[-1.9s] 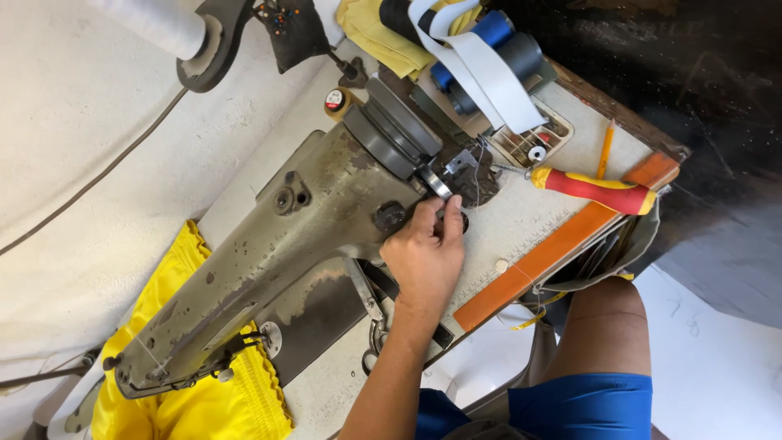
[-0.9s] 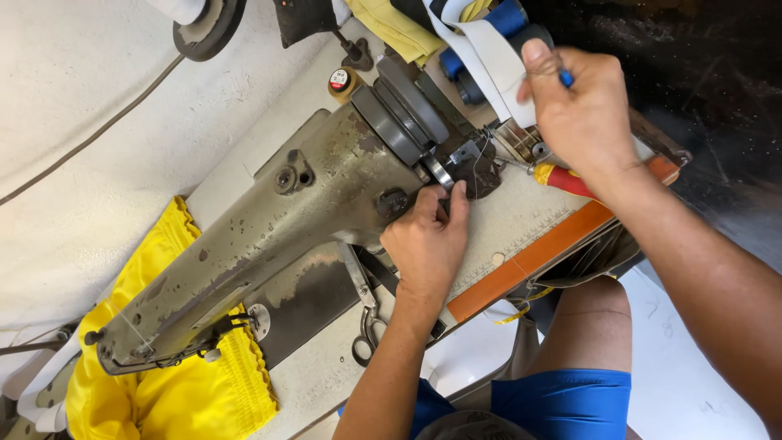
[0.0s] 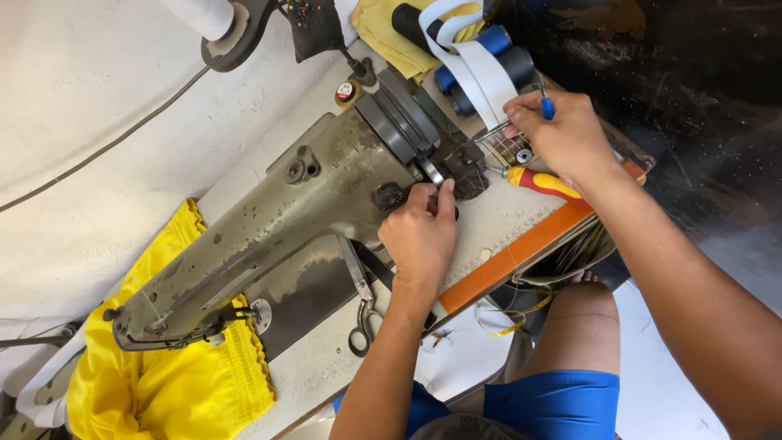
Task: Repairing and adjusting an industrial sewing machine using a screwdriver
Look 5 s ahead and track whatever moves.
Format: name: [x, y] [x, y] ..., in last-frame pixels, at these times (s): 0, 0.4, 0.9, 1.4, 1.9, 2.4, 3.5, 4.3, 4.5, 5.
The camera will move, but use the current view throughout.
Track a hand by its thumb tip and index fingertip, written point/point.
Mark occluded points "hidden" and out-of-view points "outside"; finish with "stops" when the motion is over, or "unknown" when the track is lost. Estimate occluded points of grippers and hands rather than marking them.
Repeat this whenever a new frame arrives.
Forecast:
blue-handled seam ripper: [546, 106] [582, 136] [604, 180] [598, 209] [573, 192] [571, 173] [434, 339] [559, 147] [498, 308] [590, 268]
thin metal shaft: [491, 131] [504, 159] [514, 176] [505, 211] [432, 223] [387, 219] hidden hidden [441, 279] [509, 231]
left hand: [449, 183]/[436, 200] [466, 199]/[451, 198] [486, 280]/[485, 294] [516, 242]/[498, 206] [471, 234]/[469, 224] [418, 212]/[417, 210] [373, 277]/[403, 304] [371, 296]/[398, 304] [421, 266]/[448, 271] [489, 223]/[514, 221]
right hand: [515, 112]/[505, 106] [525, 137]/[514, 129] [532, 164]/[528, 153] [550, 181]/[524, 185] [520, 194]/[509, 163] [548, 150]/[529, 126] [394, 312]/[392, 312] [540, 161]/[530, 152] [461, 292]/[451, 287] [529, 249]/[527, 231]

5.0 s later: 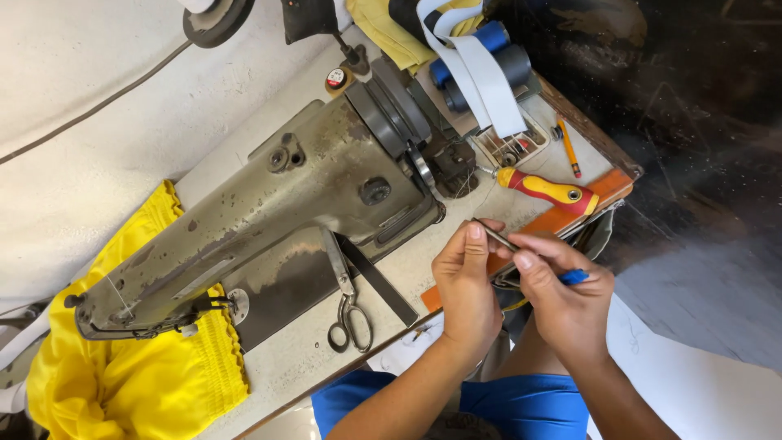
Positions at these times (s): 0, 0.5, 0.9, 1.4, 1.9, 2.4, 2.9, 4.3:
blue-handled seam ripper: [573, 277] [496, 169] [476, 161] [517, 164] [656, 221] [561, 241] [503, 228] [643, 356]
perforated metal winder wheel: [422, 169] [422, 169] [422, 169] [422, 169] [427, 177] [449, 190] [473, 204] [580, 299]
left hand: [475, 226]/[501, 226] [481, 246]/[484, 246] [441, 147]/[429, 159] [437, 175]/[444, 145] [444, 152]/[447, 151] [454, 163]/[458, 167] [459, 193]/[457, 206] [500, 376]/[490, 309]
right hand: [514, 255]/[513, 237] [495, 171]/[488, 164] [474, 170]/[475, 167] [507, 172]/[507, 159] [615, 212]/[611, 196] [525, 238]/[536, 209] [476, 218]/[487, 212] [601, 338]/[586, 327]

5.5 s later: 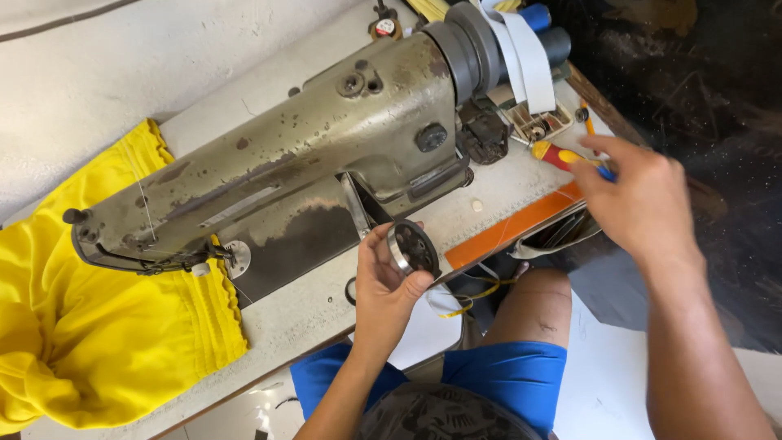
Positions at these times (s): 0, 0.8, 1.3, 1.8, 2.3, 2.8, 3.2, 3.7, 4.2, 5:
blue-handled seam ripper: [605, 171] [469, 158] [556, 190] [540, 122] [604, 91] [602, 87] [624, 85] [622, 89] [610, 87] [580, 76]
perforated metal winder wheel: [414, 251] [435, 228] [434, 224] [460, 216] [459, 212] stops
thin metal shaft: hidden hidden hidden hidden [583, 126] [544, 111] [568, 98] [576, 103] [568, 102] [540, 99]
left hand: [430, 276]/[391, 224] [454, 256]/[428, 219] [437, 245]/[434, 243] [459, 226]/[455, 231] [523, 152]/[517, 140] [508, 142]/[496, 136] [530, 136]/[512, 132] [508, 147]/[503, 119] [467, 121]/[475, 119] [477, 116]/[483, 124]
right hand: [573, 163]/[573, 145] [477, 155]/[480, 149] [526, 188]/[537, 178] [523, 122]/[521, 121] [562, 98]/[554, 99] [564, 91]/[563, 90] [591, 83]/[587, 87] [595, 88]/[588, 95] [590, 86]/[582, 92] [561, 81]/[554, 88]

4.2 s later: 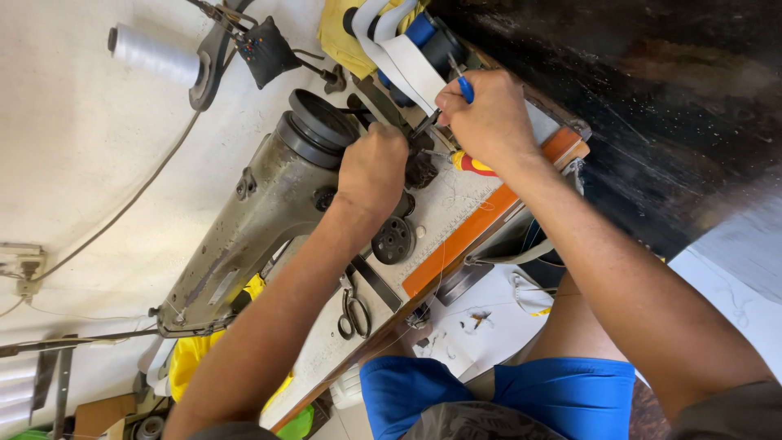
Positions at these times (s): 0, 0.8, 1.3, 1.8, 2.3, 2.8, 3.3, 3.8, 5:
blue-handled seam ripper: [466, 88] [443, 85] [439, 89] [422, 104] [419, 152] [416, 143] [418, 134] [422, 130] [413, 126]
perforated metal winder wheel: [392, 240] [392, 240] [392, 240] [392, 240] [392, 240] [384, 236] [350, 219] [362, 185] [370, 171]
thin metal shaft: [425, 123] [412, 125] [413, 129] [403, 136] hidden hidden hidden hidden hidden
left hand: [378, 159]/[389, 153] [379, 155]/[386, 160] [379, 165]/[390, 162] [385, 158]/[387, 158] [386, 158]/[384, 156] [396, 260]/[385, 258] [355, 244]/[349, 243] [378, 200]/[370, 207] [382, 177]/[387, 178]
right hand: [441, 98]/[435, 108] [424, 99]/[422, 108] [422, 104]/[425, 117] [406, 113]/[419, 126] [410, 158]/[414, 149] [401, 160]/[413, 148] [395, 151]/[409, 117] [396, 154]/[412, 107] [401, 153]/[410, 115]

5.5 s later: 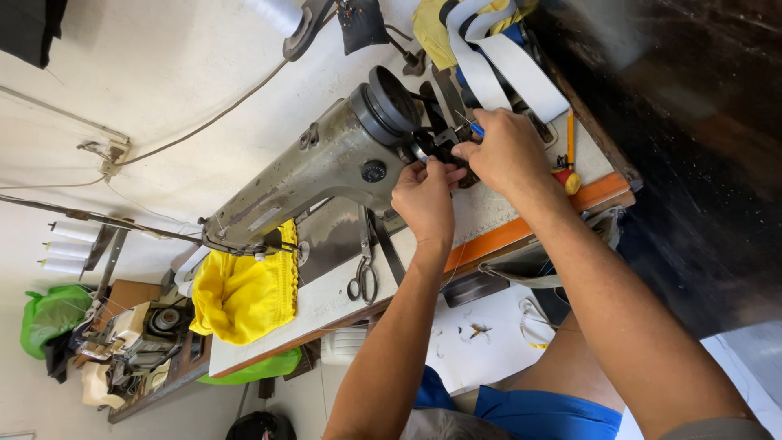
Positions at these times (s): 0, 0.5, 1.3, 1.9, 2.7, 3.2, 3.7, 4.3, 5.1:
blue-handled seam ripper: [477, 128] [476, 131] [478, 135] [491, 115] [364, 141] [297, 154] [379, 139] [498, 115] [494, 111]
perforated metal winder wheel: [425, 150] [423, 150] [424, 151] [425, 155] [384, 167] [274, 207] [309, 190] [434, 152] [433, 150]
left hand: [437, 160]/[439, 161] [437, 162]/[444, 164] [440, 163]/[444, 175] [440, 169]/[439, 182] [400, 199]/[386, 201] [289, 215]/[305, 224] [356, 234]/[376, 194] [438, 191]/[436, 157] [438, 181]/[437, 163]
right hand: [458, 149]/[477, 115] [457, 148]/[477, 114] [454, 154]/[472, 121] [474, 129]/[474, 131] [408, 137]/[422, 129] [299, 165]/[300, 177] [346, 145]/[351, 152] [471, 127]/[469, 137] [476, 121]/[473, 134]

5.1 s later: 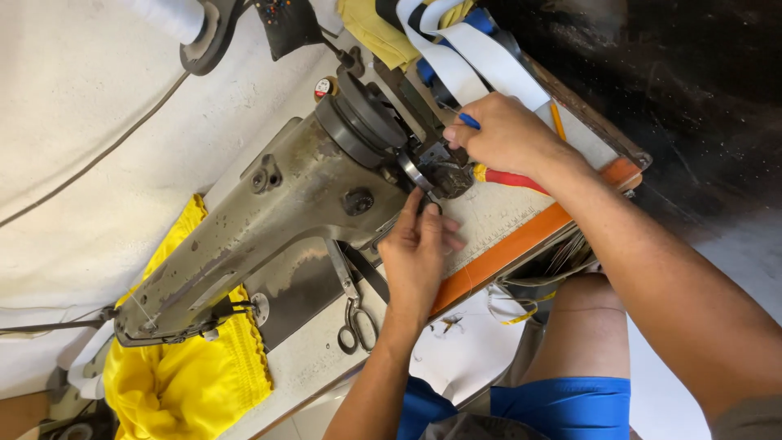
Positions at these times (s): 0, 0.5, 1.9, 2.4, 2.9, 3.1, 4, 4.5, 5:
blue-handled seam ripper: [469, 121] [509, 185] hidden [505, 215] stops
red and yellow screwdriver: [511, 180] [511, 180] [511, 180] [511, 180] [511, 180] [511, 180] [491, 240] [483, 233] [483, 233]
left hand: [433, 211]/[420, 188] [423, 186]/[423, 185] [419, 192]/[416, 189] [422, 191]/[423, 192] [417, 194]/[418, 187] [421, 195]/[420, 189] [428, 190]/[425, 195] stops
right hand: [456, 136]/[454, 149] [498, 190]/[487, 168] [429, 169]/[433, 174] [516, 39]/[523, 53] [495, 291]/[493, 286] [493, 261]/[494, 259] [494, 254]/[494, 213] [494, 254]/[469, 218] [495, 248]/[470, 222]

